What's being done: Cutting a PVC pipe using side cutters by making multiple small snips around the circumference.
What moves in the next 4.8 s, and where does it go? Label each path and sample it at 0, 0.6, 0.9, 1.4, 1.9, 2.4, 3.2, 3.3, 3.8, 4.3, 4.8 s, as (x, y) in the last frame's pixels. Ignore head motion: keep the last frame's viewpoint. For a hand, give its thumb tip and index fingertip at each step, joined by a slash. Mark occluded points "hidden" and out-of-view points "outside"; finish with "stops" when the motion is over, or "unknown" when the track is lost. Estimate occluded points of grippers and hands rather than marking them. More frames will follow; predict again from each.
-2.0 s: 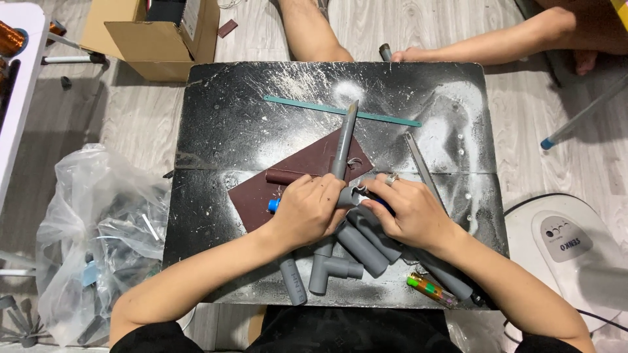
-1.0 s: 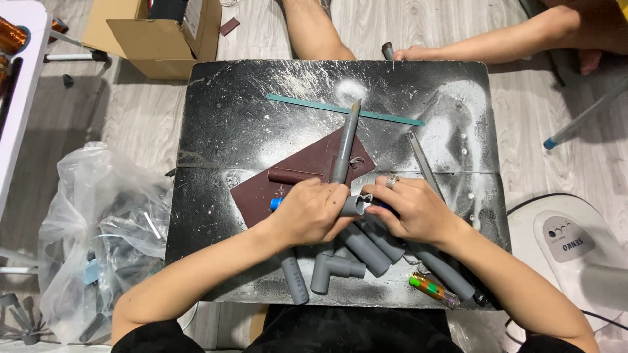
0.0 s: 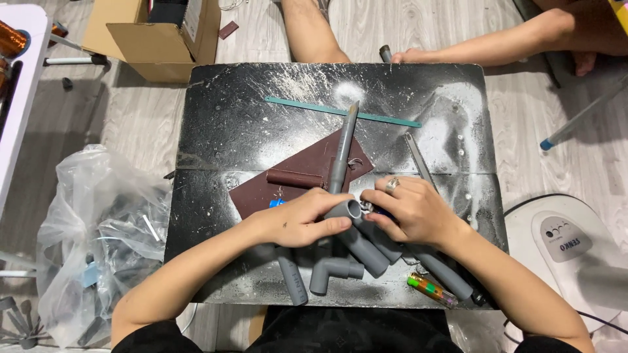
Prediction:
short gray PVC pipe: (341, 211) (341, 178) stops
blue-handled side cutters: (380, 211) (388, 182) (377, 183) stops
left hand: (350, 221)/(340, 227) (352, 187)/(353, 163) (343, 181)/(347, 159) (346, 184)/(351, 163) (349, 189)/(345, 171) stops
right hand: (368, 214)/(364, 195) (379, 184)/(373, 161) (372, 184)/(360, 157) (368, 186)/(363, 165) (363, 190)/(359, 169) stops

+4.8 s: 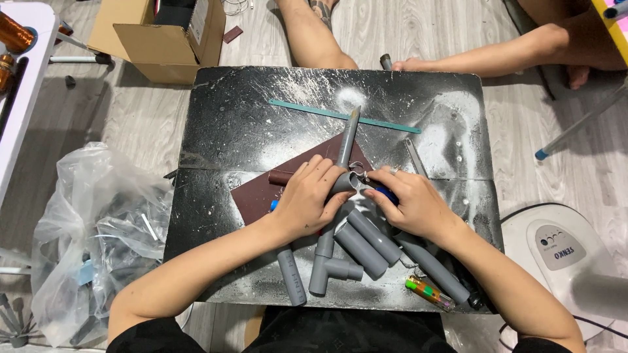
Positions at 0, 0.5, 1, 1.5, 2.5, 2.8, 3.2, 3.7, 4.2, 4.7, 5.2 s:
left hand: (353, 191)/(347, 177) (353, 191)/(347, 177) (354, 192)/(346, 178) (354, 192)/(346, 177) (354, 192)/(348, 177) (353, 193)/(347, 177) (355, 192)/(349, 177) (355, 192)/(348, 176) (357, 195)/(346, 182) (357, 196)/(346, 184) (356, 198)/(345, 191)

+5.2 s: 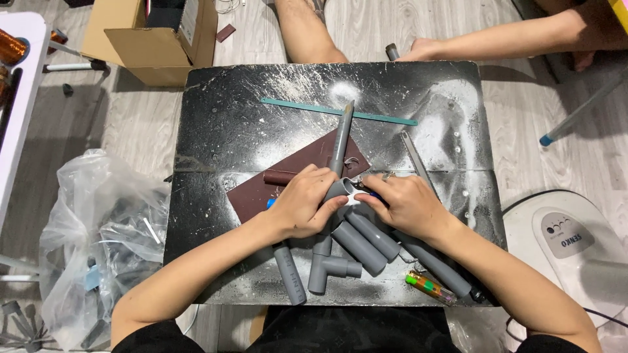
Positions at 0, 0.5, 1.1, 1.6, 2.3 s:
short gray PVC pipe: (337, 189) (339, 189) (337, 193) (336, 198) (335, 204)
left hand: (347, 198)/(337, 191) (349, 199)/(340, 187) (349, 202)/(339, 192) (345, 203)/(335, 201) (340, 214)/(333, 208)

